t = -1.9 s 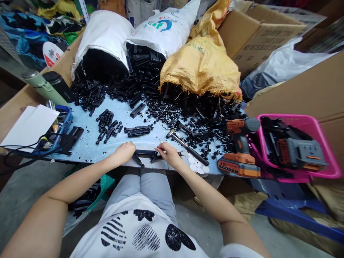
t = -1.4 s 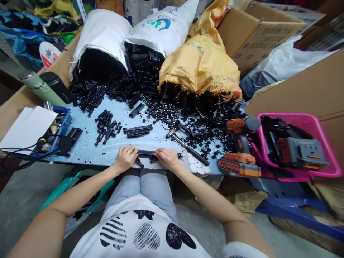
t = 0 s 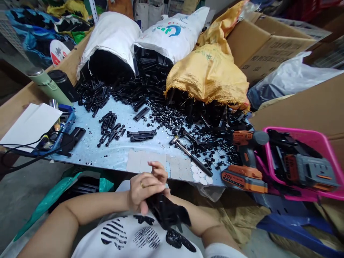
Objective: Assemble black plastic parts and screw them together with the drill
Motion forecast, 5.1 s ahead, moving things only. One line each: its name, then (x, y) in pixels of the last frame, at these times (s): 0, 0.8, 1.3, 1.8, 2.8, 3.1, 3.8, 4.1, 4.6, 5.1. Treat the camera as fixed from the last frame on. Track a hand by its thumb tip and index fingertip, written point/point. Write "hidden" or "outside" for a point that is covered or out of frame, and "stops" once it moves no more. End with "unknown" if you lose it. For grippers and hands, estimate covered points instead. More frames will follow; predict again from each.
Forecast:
black plastic hinged channel piece: (164, 208) (139, 121) stops
black plastic hinged channel piece: hidden (137, 108) (150, 142) (147, 158) (149, 156) (151, 164) (137, 159) (137, 160) (134, 162) (134, 163)
short black plastic link: hidden (104, 141) (104, 142) (130, 149) (142, 152) hidden hidden hidden hidden hidden
long black plastic base strip: (189, 136) (189, 136) (189, 136) (189, 136) (189, 136) (188, 136) (161, 172) (159, 170) stops
left hand: (153, 218)/(163, 192) (115, 135)/(112, 133) (114, 142)/(113, 141) (131, 153)/(129, 148) (143, 153)/(144, 146) (144, 165)/(150, 156) (146, 163)/(150, 157) (152, 175)/(150, 160) (149, 172)/(148, 159) (149, 168)/(148, 160)
right hand: (149, 186)/(138, 174) (142, 111)/(139, 110) (144, 141)/(144, 141) (146, 162)/(144, 153) (147, 156)/(146, 144) (184, 138)/(184, 130) (157, 173)/(160, 170) (156, 173)/(158, 169) (155, 171)/(157, 168) (155, 169)/(157, 165)

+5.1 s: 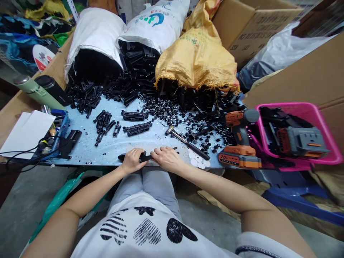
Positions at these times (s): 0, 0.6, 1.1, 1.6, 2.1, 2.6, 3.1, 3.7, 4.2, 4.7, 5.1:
black plastic hinged channel piece: (132, 156) (145, 153) (145, 153) (145, 153) (145, 153) (146, 154) (147, 155) (146, 154) (145, 156) (152, 186) (147, 140)
long black plastic base strip: (157, 157) (163, 159) (166, 160) (166, 160) (166, 160) (167, 158) (163, 159) (164, 153) (156, 155) hidden hidden
small metal pin: hidden hidden (175, 122) (165, 131) hidden hidden hidden hidden hidden hidden hidden
left hand: (147, 159)/(145, 152) (159, 138)/(157, 133) (150, 128)/(148, 129) (135, 148)/(133, 148) (137, 150)/(135, 145) (156, 161)/(154, 152) (151, 152)/(145, 152) (145, 146)/(139, 150) (145, 152)/(137, 154) (139, 196)/(155, 184) (153, 148)/(153, 136)
right hand: (152, 159)/(155, 155) (160, 162)/(161, 157) (178, 124)/(177, 121) (168, 133)/(167, 132) (161, 153)/(161, 154) (160, 161)/(156, 152) (160, 161)/(168, 157) (149, 157)/(153, 146) (152, 161)/(160, 155) unknown

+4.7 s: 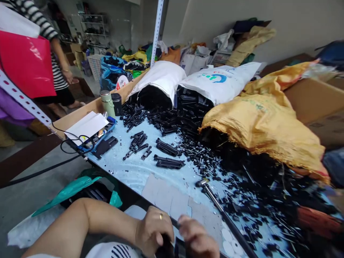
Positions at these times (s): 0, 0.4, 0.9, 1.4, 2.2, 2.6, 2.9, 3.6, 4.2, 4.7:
black plastic hinged channel piece: (171, 248) (173, 180) (166, 162) stops
black plastic hinged channel piece: hidden hidden (172, 130) (172, 173) (181, 189) (167, 189) (167, 190) (162, 189) (161, 188) (166, 190)
short black plastic link: hidden hidden (138, 136) (158, 159) (176, 179) (157, 193) (159, 199) hidden hidden hidden
long black plastic base strip: hidden hidden hidden hidden hidden hidden (245, 170) (179, 211) (177, 209) (181, 209)
left hand: (160, 255)/(174, 248) (178, 192)/(181, 178) (143, 133)/(141, 131) (159, 156)/(159, 153) (176, 181)/(180, 174) (159, 186)/(159, 174) (163, 191)/(175, 192) (172, 197)/(176, 193) (173, 212)/(175, 193) (183, 209)/(185, 194)

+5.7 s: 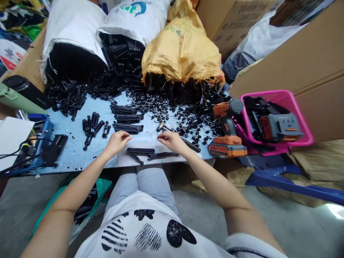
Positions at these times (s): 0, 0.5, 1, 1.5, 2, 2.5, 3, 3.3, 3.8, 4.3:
black plastic hinged channel piece: (141, 151) (139, 151) (141, 152) (142, 153) (141, 155) (133, 155) (131, 156) (132, 155) (142, 154) (141, 168)
long black plastic base strip: (163, 156) (163, 156) (163, 156) (164, 156) (162, 155) (164, 160) (164, 160) (164, 160) (156, 162) (152, 174)
left hand: (132, 136)/(130, 136) (128, 148)/(126, 150) (131, 149)/(129, 149) (155, 164)/(150, 150) (147, 160)/(145, 154) (138, 159)/(135, 163) unknown
right hand: (160, 137)/(158, 136) (154, 149)/(154, 150) (154, 150)/(154, 151) (155, 160)/(152, 151) (149, 156)/(144, 149) (130, 158)/(123, 152) (129, 155)/(123, 150) (129, 157)/(123, 151) (152, 165)/(157, 153) (156, 173)/(161, 170)

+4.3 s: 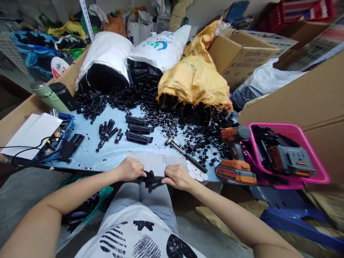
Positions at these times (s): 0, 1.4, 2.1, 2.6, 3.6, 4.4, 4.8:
black plastic hinged channel piece: (148, 176) (138, 143) stops
black plastic hinged channel piece: hidden (149, 116) (154, 161) (157, 157) (156, 153) (150, 150) (146, 161)
short black plastic link: hidden (101, 136) (143, 156) (147, 157) (147, 152) (144, 147) (137, 160)
left hand: (148, 176)/(141, 175) (103, 126)/(100, 126) (144, 158)/(144, 151) (147, 160)/(150, 152) (147, 152)/(151, 148) (143, 148)/(147, 141) (137, 154)/(135, 146)
right hand: (164, 183)/(168, 182) (145, 111)/(146, 103) (153, 158)/(151, 148) (155, 161)/(152, 148) (152, 154)/(152, 143) (150, 153)/(151, 139) (157, 149)/(155, 141)

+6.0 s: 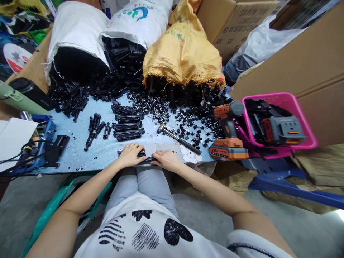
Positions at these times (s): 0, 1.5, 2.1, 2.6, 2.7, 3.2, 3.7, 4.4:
black plastic hinged channel piece: (132, 152) (145, 151) (143, 150) (143, 150) (143, 150) (144, 150) (143, 151) (147, 157)
long black plastic base strip: (153, 159) (160, 156) (160, 156) (160, 156) (160, 156) (160, 156) (160, 156) (161, 162)
small metal pin: hidden (174, 131) (161, 125) (155, 146) (155, 146) hidden hidden hidden
left hand: (146, 157)/(144, 149) (157, 119)/(159, 119) (128, 143)/(125, 140) (130, 144)/(129, 138) (130, 144)/(129, 139) (129, 150)/(128, 153) (140, 157)/(138, 162) (148, 152)/(144, 155)
right hand: (151, 162)/(155, 158) (173, 132)/(172, 131) (165, 128)/(162, 125) (157, 147)/(157, 147) (157, 147)/(156, 148) (151, 152)/(147, 149) (133, 156)/(129, 149) (163, 162)/(171, 158)

